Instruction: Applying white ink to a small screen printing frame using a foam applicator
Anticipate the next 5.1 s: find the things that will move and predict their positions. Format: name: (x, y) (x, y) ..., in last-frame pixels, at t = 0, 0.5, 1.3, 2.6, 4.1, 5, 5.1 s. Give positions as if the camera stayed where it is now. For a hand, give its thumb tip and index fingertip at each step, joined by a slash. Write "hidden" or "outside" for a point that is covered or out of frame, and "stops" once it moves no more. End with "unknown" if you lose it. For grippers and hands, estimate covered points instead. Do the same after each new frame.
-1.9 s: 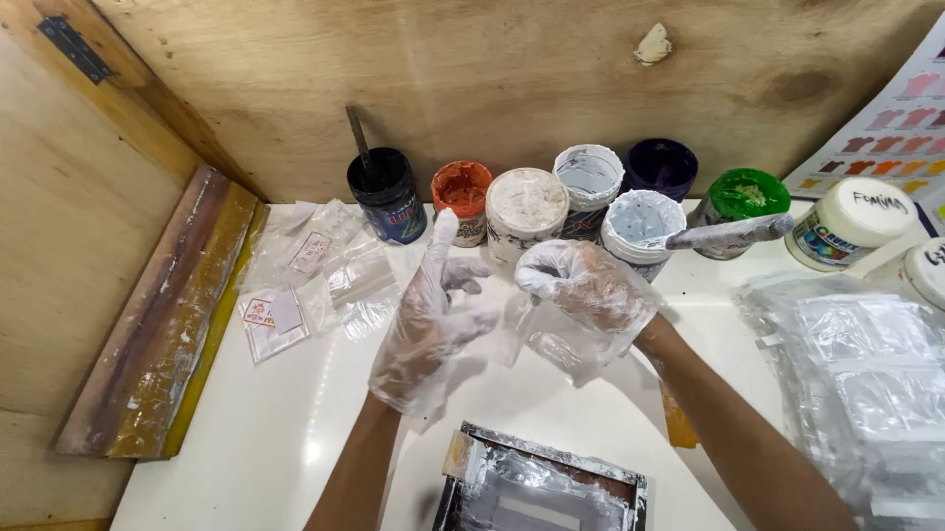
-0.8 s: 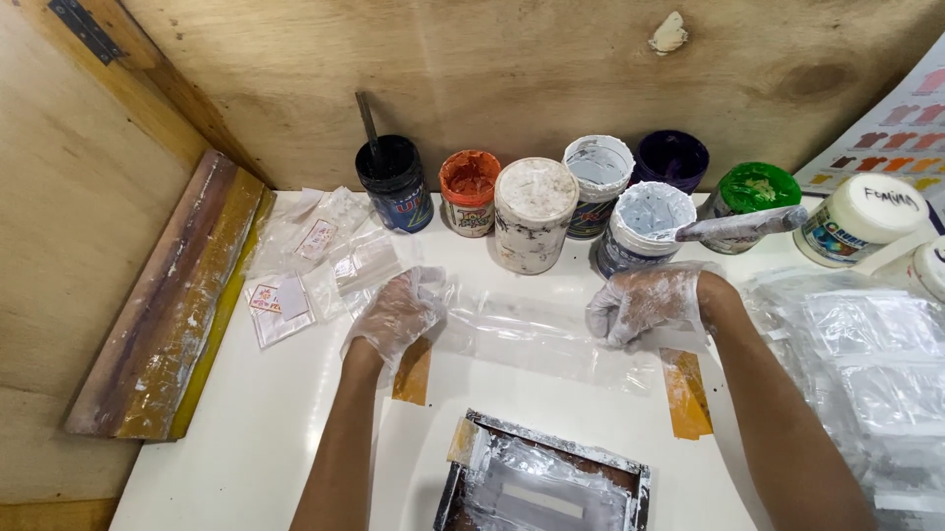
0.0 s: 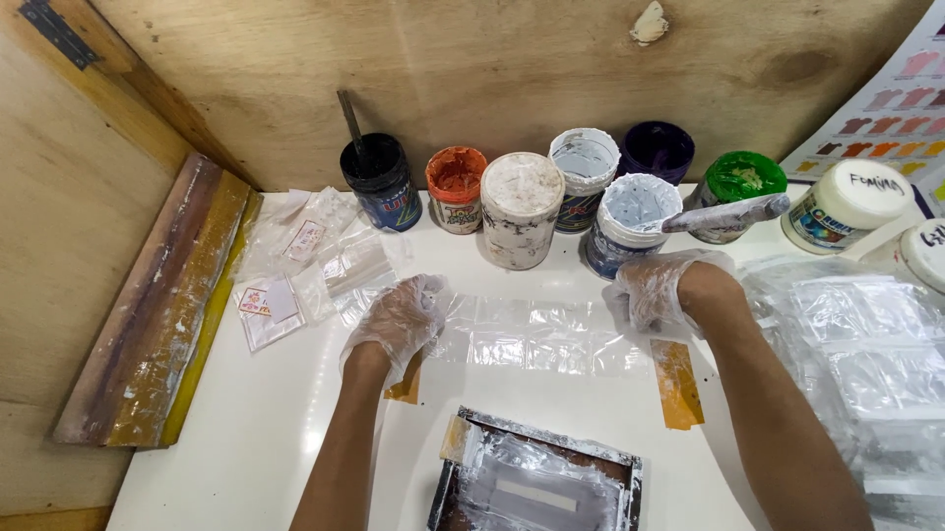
small screen printing frame: (537, 484) (537, 484) (537, 484) (537, 484) (517, 361) stops
small ink applicator: (459, 440) (459, 440) (459, 440) (459, 440) (520, 264) (547, 269) (552, 272)
left hand: (445, 319)/(449, 297) (440, 313)/(439, 286) (441, 300)/(423, 280) (434, 298)/(421, 265) (426, 248)/(427, 238) (474, 293)/(465, 258) (480, 295)/(471, 261)
right hand: (647, 331)/(631, 311) (645, 331)/(647, 305) (581, 319)/(597, 304) (607, 338)/(593, 316) (547, 288)/(555, 297) (560, 262)/(578, 275) (556, 261)/(564, 271)

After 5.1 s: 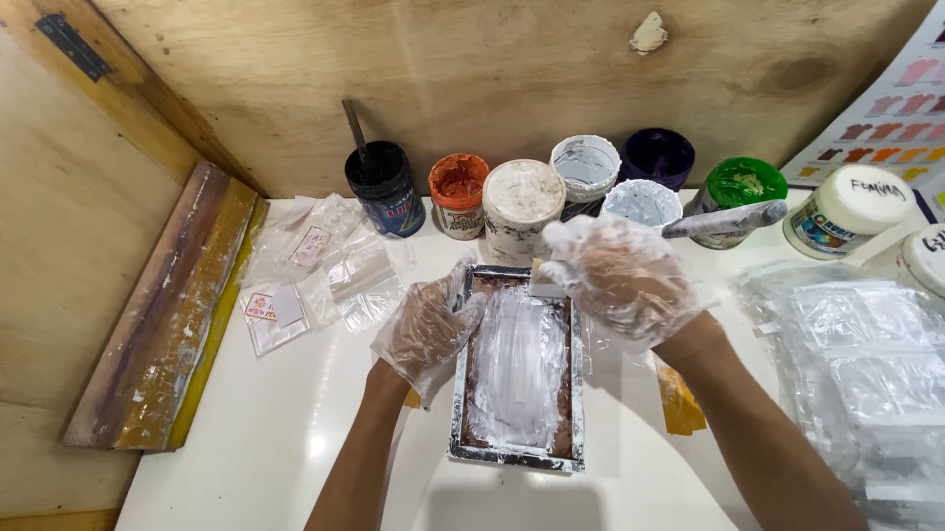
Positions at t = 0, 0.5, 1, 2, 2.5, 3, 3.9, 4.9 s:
small screen printing frame: (517, 366) (463, 359) (386, 318) (425, 342) (384, 329) (428, 332) stops
small ink applicator: (549, 277) (543, 238) (552, 221) (449, 274) (461, 255) (453, 268) (434, 285) (421, 292)
left hand: (481, 299)/(473, 266) (439, 292)/(433, 268) (367, 281)/(364, 264) (406, 289)/(394, 290) (350, 286)/(340, 274) (397, 290)/(384, 277) (415, 279)/(381, 283) (408, 282)/(388, 279)
right hand: (554, 266)/(562, 276) (551, 223)/(547, 216) (549, 218)/(555, 211) (452, 273)/(457, 263) (469, 253)/(469, 245) (458, 272)/(460, 264) (432, 266)/(436, 266) (438, 304)/(435, 308)

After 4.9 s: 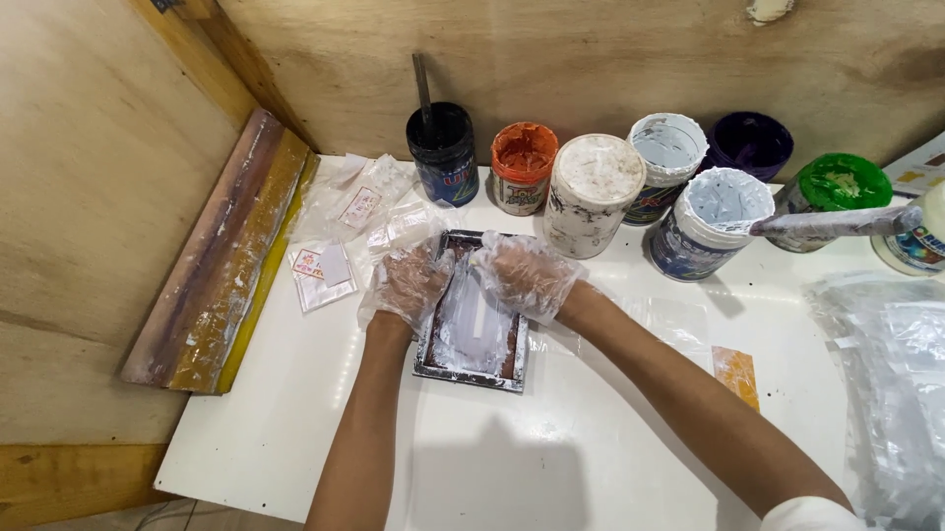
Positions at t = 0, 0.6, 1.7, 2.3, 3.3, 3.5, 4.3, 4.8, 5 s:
small screen printing frame: (475, 311) (474, 311) (475, 309) (475, 312) (381, 276) (393, 279) (476, 305) (486, 307) (496, 304)
small ink applicator: (475, 265) hidden (485, 256) (480, 345) (574, 272) (571, 281) (561, 286) (518, 286) (527, 280)
left hand: (457, 253)/(436, 248) (450, 249)/(428, 252) (448, 255)/(432, 237) (437, 242)/(421, 249) (357, 247)/(346, 237) (368, 233)/(360, 221) (441, 247)/(417, 246) (429, 264)/(415, 244) (407, 250)/(398, 221)
right hand: (489, 280)/(485, 283) (486, 317)/(480, 318) (493, 256)/(491, 261) (483, 296)/(499, 319) (575, 263)/(580, 278) (571, 271)/(573, 283) (554, 290)/(540, 283) (511, 280)/(521, 271) (516, 273)/(531, 261)

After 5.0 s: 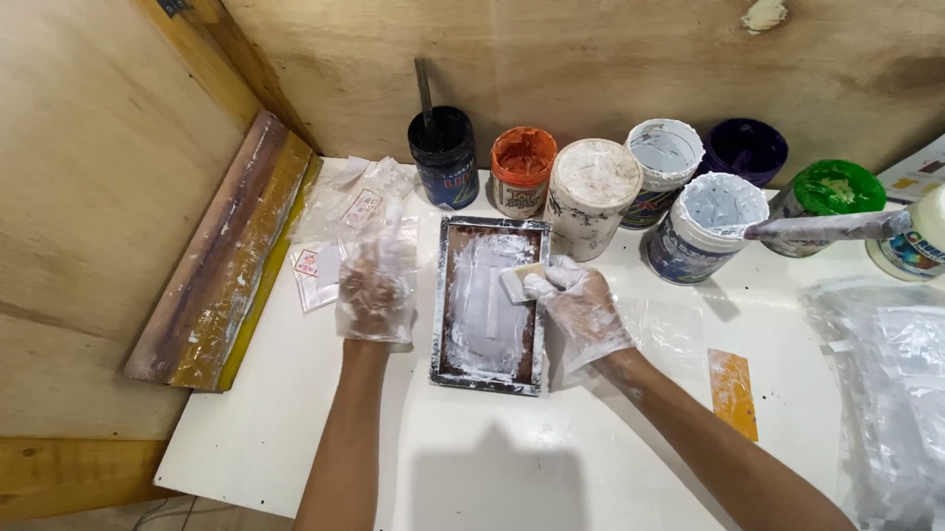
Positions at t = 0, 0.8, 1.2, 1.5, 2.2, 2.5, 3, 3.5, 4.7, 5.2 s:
small screen printing frame: (492, 305) (492, 310) (444, 309) (485, 333) (401, 278) (387, 272) (402, 275) (407, 282) (558, 443) (566, 468)
small ink applicator: (523, 282) (539, 282) (573, 258) (575, 261) (520, 271) (505, 290) (571, 252) (613, 302) (629, 407) (640, 453)
left hand: (404, 251)/(397, 223) (468, 256)/(451, 239) (439, 278)/(423, 270) (468, 287)/(449, 284) (368, 253)/(350, 262) (346, 247)/(331, 249) (366, 255)/(350, 261) (367, 268)/(354, 272) (563, 371)/(559, 359) (501, 302)/(487, 268)
right hand: (511, 275)/(527, 263) (544, 278)/(543, 264) (575, 253)/(574, 260) (576, 252)/(578, 266) (510, 260)/(512, 249) (502, 278)/(494, 296) (578, 246)/(569, 233) (605, 284)/(589, 285) (604, 357)/(582, 334) (658, 358)/(644, 353)

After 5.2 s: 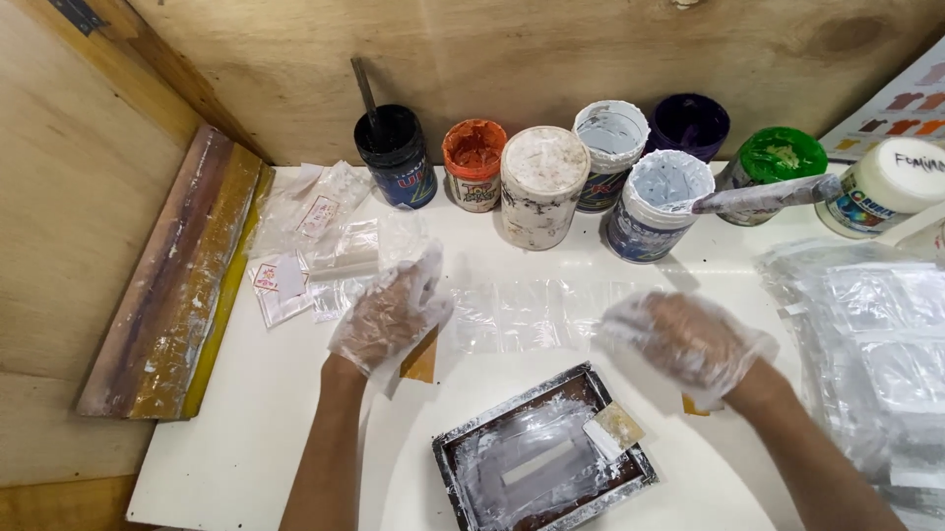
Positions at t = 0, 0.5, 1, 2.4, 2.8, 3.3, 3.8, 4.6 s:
left hand: (458, 297)/(444, 264) (464, 323)/(440, 257) (434, 311)/(413, 262) (448, 283)/(439, 248) (449, 284)/(442, 254) (455, 290)/(449, 258) (446, 283)/(439, 249) (474, 321)/(456, 248)
right hand: (617, 336)/(605, 333) (633, 309)/(634, 273) (630, 314)/(627, 276) (643, 295)/(645, 280) (650, 300)/(657, 285) (632, 294)/(635, 285) (650, 299)/(649, 295) (652, 302)/(645, 303)

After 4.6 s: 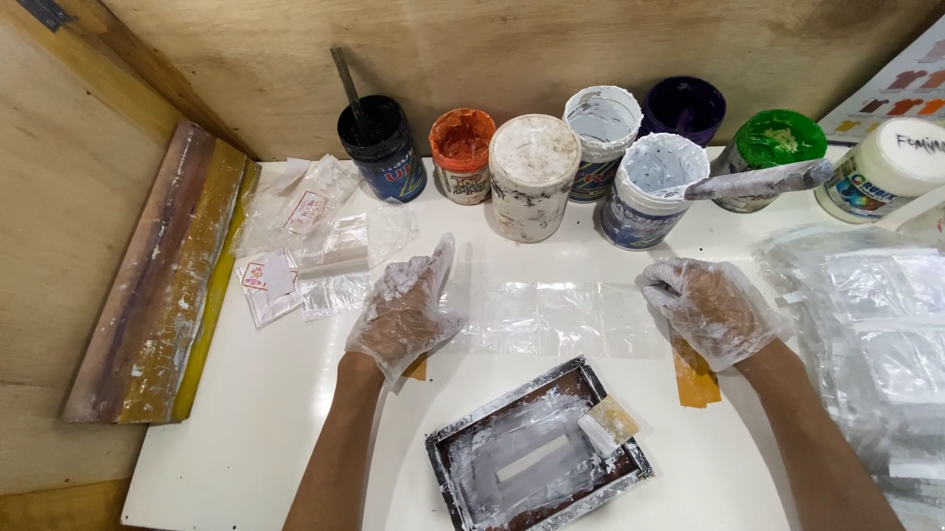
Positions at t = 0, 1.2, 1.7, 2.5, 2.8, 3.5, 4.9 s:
left hand: (465, 318)/(446, 243) (455, 331)/(446, 251) (448, 344)/(450, 259) (435, 351)/(438, 261) (434, 343)/(426, 263) (418, 325)/(416, 267) (515, 401)/(520, 377)
right hand: (648, 295)/(642, 296) (663, 309)/(659, 291) (656, 296)/(662, 283) (674, 288)/(676, 287) (674, 283)/(654, 268) (653, 305)/(656, 270) (647, 406)/(637, 401)

